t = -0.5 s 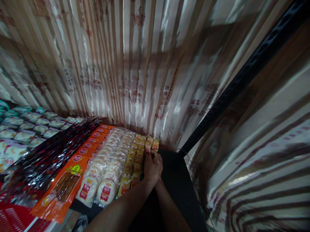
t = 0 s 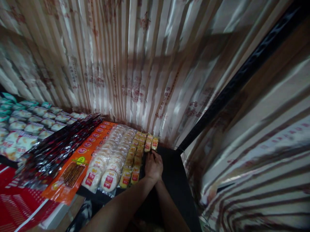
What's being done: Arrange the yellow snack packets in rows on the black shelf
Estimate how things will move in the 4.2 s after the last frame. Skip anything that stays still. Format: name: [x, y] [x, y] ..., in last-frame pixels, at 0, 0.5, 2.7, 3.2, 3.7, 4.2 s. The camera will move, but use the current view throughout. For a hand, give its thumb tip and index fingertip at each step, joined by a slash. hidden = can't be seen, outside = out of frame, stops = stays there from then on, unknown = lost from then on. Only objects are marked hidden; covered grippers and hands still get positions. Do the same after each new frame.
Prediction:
yellow snack packet with red label: hidden hidden outside [146, 228] [156, 194] [158, 160]

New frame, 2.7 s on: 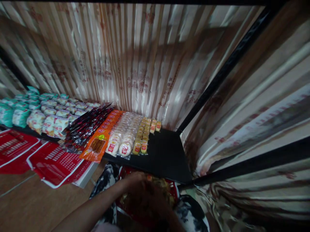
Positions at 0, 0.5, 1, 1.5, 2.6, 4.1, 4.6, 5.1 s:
yellow snack packet with red label: [150, 178] [155, 170] [162, 155] [162, 135] [159, 129] stops
left hand: [143, 188]/[150, 187] [153, 170]/[159, 162] [157, 152]/[160, 146] [162, 140]/[162, 134] [160, 135]/[162, 131] [148, 175]/[150, 173] [145, 172]/[147, 170] [145, 178]/[145, 180]
right hand: [144, 189]/[141, 182] [156, 174]/[154, 169] [163, 157]/[161, 155] [164, 141]/[163, 140] [161, 134]/[162, 132] unknown

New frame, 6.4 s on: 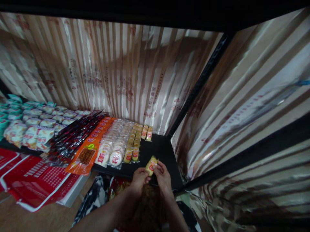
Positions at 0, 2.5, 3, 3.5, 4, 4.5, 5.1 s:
yellow snack packet with red label: [151, 166] [143, 137] stops
yellow snack packet with red label: hidden hidden hidden hidden [149, 192] [145, 187] [147, 180]
right hand: [154, 166]/[157, 162] [158, 194]/[156, 190] unknown

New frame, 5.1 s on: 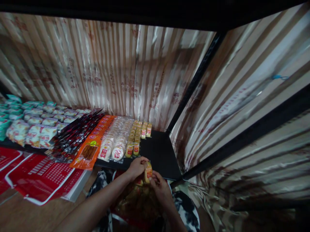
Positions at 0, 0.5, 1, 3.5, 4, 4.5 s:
yellow snack packet with red label: [148, 172] [153, 151] [151, 136] stops
left hand: [148, 164]/[149, 162] [150, 152]/[151, 147] [153, 140]/[154, 137] unknown
right hand: [151, 177]/[149, 174] [153, 155]/[152, 154] [153, 140]/[152, 139] unknown

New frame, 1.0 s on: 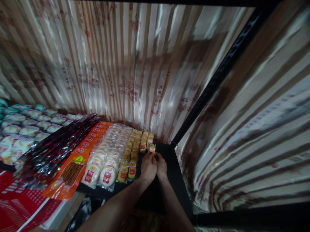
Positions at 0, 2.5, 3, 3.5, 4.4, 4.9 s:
yellow snack packet with red label: hidden hidden hidden outside [145, 216] [151, 215]

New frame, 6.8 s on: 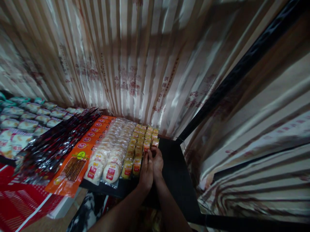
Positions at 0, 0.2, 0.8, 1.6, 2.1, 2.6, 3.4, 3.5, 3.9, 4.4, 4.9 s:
yellow snack packet with red label: hidden hidden hidden hidden hidden hidden outside outside [154, 226] [161, 192] [157, 156]
left hand: [150, 161]/[149, 153] [150, 161]/[149, 154] [148, 192]/[151, 182] outside/[156, 223] unknown
right hand: [150, 150]/[150, 149] [150, 154]/[149, 151] [158, 193]/[155, 186] [154, 221]/[150, 215] [156, 217]/[154, 216] [157, 222]/[151, 211] outside/[158, 223] outside/[160, 221] outside/[158, 219] [162, 200]/[162, 190] [159, 161]/[160, 160]

